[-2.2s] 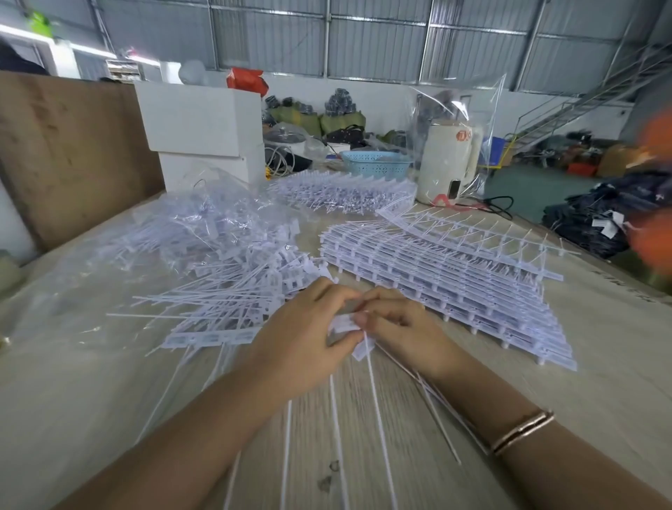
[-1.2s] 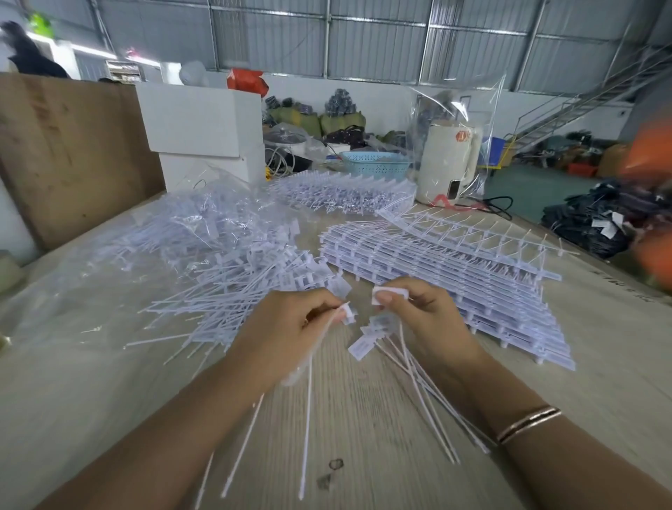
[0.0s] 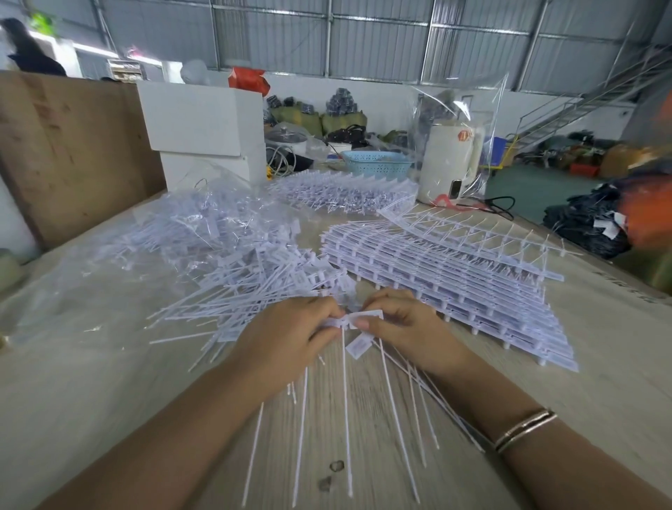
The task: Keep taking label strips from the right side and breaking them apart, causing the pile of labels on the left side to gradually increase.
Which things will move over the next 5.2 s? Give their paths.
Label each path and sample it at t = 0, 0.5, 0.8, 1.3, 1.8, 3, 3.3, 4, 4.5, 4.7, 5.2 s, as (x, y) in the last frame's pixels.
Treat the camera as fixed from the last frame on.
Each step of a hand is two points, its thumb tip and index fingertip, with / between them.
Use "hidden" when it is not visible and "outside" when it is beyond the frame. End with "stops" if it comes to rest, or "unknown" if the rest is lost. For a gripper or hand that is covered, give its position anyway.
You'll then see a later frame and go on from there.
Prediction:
white plastic label strip: (315, 334) (302, 338) (293, 342) (311, 341) (330, 333) (313, 329) (331, 336) (346, 332) (345, 331) (328, 327) (333, 328)
left hand: (342, 326)/(342, 313) (351, 317)/(354, 318) (341, 313)/(343, 313) (353, 334)/(344, 304) (349, 324)/(348, 306) (334, 321)/(340, 309) (355, 332)/(360, 302) (347, 341)/(353, 307) (348, 318)/(363, 302) (348, 312)/(357, 319) (346, 323)/(352, 295)
right hand: (353, 322)/(351, 326) (364, 303)/(362, 310) (417, 275)/(409, 286) (360, 295)/(352, 301) (354, 307)/(357, 319) (391, 292)/(390, 312) (366, 291)/(360, 292) (377, 292)/(385, 320) (363, 309)/(361, 312) (366, 307)/(364, 315) (375, 306)/(377, 302)

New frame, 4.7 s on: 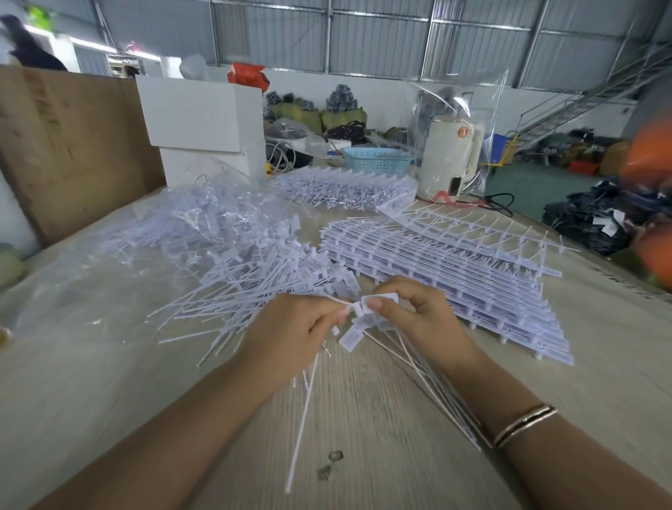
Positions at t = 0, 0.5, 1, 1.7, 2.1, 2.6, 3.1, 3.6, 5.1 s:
white plastic label strip: (328, 321) (332, 322) (345, 334) (353, 325) (337, 357) (362, 308) hidden hidden hidden
bunch of white label ties: (402, 358) (402, 358) (402, 358) (402, 358) (402, 358) (402, 358) (402, 342) (360, 359) hidden
left hand: (347, 306)/(356, 314) (345, 317)/(351, 290) (363, 332)/(364, 293) (346, 317)/(360, 296) (369, 337)/(378, 309) (343, 299)/(363, 261) (377, 317)/(333, 351) (378, 348)/(339, 342) (300, 327)/(304, 246)
right hand: (365, 301)/(362, 309) (374, 301)/(375, 297) (343, 317)/(343, 325) (348, 319)/(348, 318) (427, 264)/(425, 277) (371, 296)/(379, 298) (409, 319)/(431, 348) (391, 337)/(370, 330) (417, 299)/(396, 303)

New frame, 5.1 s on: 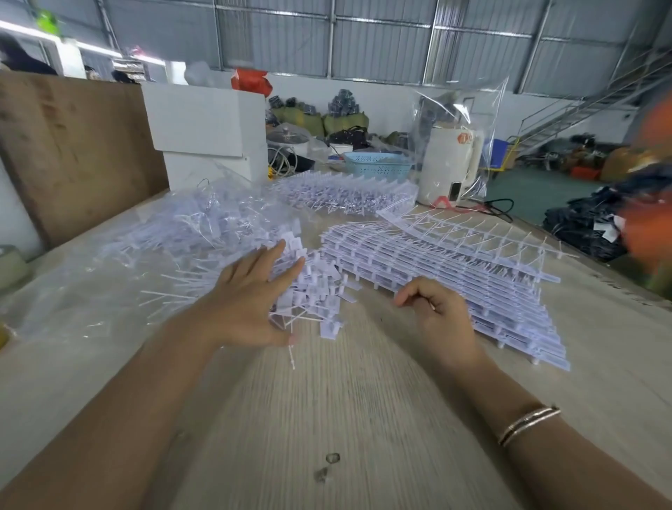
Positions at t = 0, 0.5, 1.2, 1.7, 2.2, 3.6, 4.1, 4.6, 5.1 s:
white plastic label strip: (466, 246) (466, 246) (466, 246) (466, 245) (468, 243) (476, 235) (468, 238) (455, 199) (438, 221)
pile of loose white labels: (262, 284) (256, 281) (248, 278) stops
left hand: (299, 329)/(304, 250) (283, 298)/(295, 240) (368, 348)/(388, 338) (369, 353)/(389, 344) (376, 354)/(393, 347) (375, 351)/(396, 345) (429, 232)/(434, 224) (452, 260)/(447, 260) (406, 251)/(413, 262)
right hand: (415, 303)/(394, 306) (407, 308)/(385, 314) (418, 274)/(399, 280) (435, 240)/(428, 246) (442, 242)/(442, 245) (446, 226)/(446, 220) (447, 227)/(450, 235) (454, 194)/(457, 207) (439, 213)/(439, 224)

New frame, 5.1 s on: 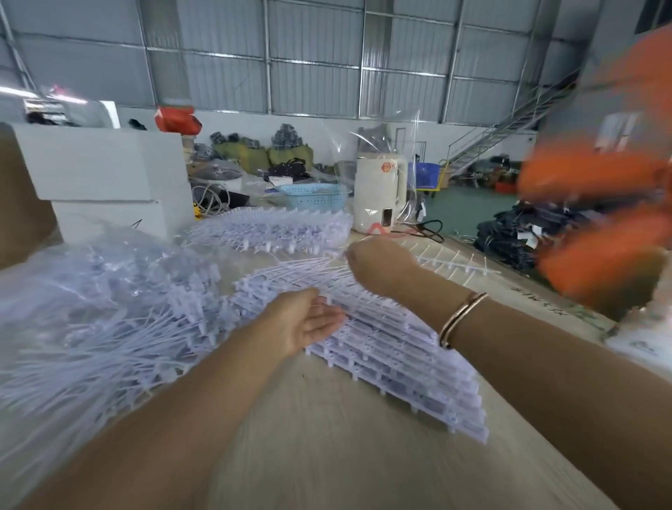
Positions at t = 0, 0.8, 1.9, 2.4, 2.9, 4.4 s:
white plastic label strip: (352, 258) (152, 404) (46, 504) outside (17, 494) (50, 485)
white label tie: hidden hidden hidden (299, 405) (264, 478) (264, 478)
left hand: (323, 292)/(331, 303) (239, 309)/(237, 347) (257, 412)/(257, 409) (243, 382)/(247, 395) (255, 390)/(205, 413) (230, 394)/(231, 393)
right hand: (352, 249)/(356, 259) (294, 278)/(298, 289) (259, 414)/(266, 415) (281, 364)/(274, 369) (286, 357)/(286, 348) (251, 392)/(241, 380)

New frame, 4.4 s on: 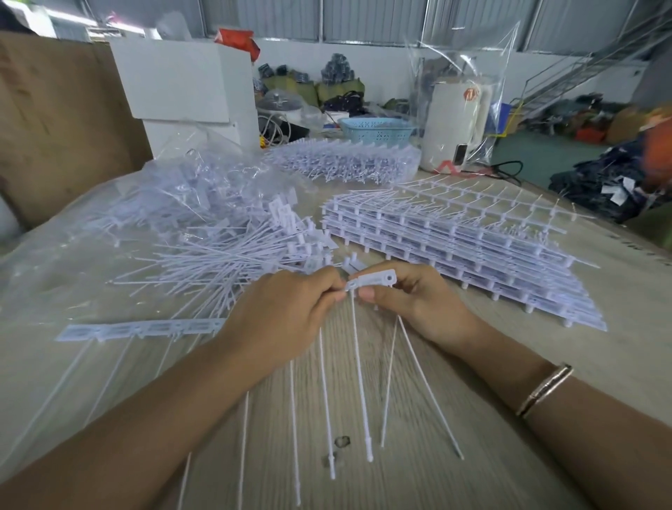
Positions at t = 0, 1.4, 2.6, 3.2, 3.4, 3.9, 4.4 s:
white plastic label strip: (220, 331) (231, 323) (229, 329) (252, 328) (259, 324) (255, 330) (264, 325)
left hand: (343, 289)/(339, 291) (361, 308)/(353, 287) (349, 297)/(334, 304) (369, 319)/(359, 284) (352, 315)/(356, 290) (352, 302)/(352, 308) (360, 290)/(362, 298)
right hand: (359, 291)/(348, 281) (351, 292)/(348, 304) (424, 242)/(420, 251) (337, 313)/(346, 325) (362, 296)/(364, 310) (355, 302)/(354, 300) (373, 281)/(366, 290)

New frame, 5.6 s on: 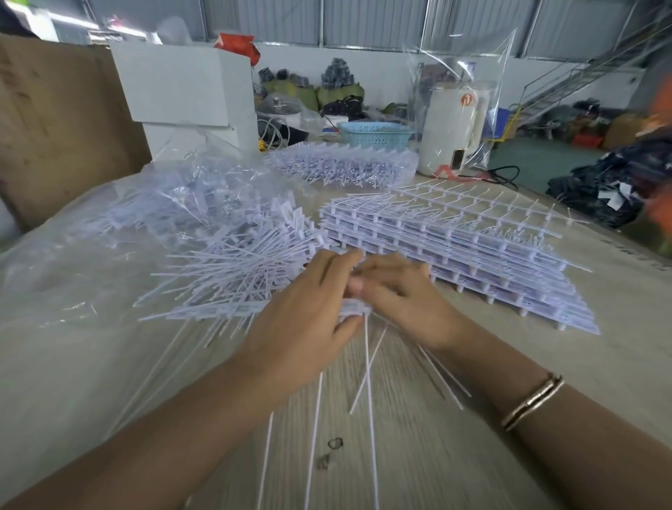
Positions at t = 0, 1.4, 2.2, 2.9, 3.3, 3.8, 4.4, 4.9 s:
white plastic label strip: (273, 318) (289, 324) (285, 323) (271, 327) (277, 331) (306, 323) (296, 319) (273, 312)
white label tie: hidden hidden hidden (410, 299) (394, 352) stops
left hand: (360, 313)/(363, 249) (351, 312)/(342, 307) (341, 297)/(348, 288) (336, 273)/(357, 277) (351, 317)/(353, 285) (338, 315)/(350, 293) (341, 299)/(357, 285) (327, 284)/(350, 287)
right hand: (342, 283)/(337, 299) (354, 305)/(363, 317) (357, 304)/(350, 301) (391, 269)/(385, 272) (362, 286)/(363, 268) (374, 284)/(375, 308) (356, 296)/(346, 290) (395, 262)/(384, 266)

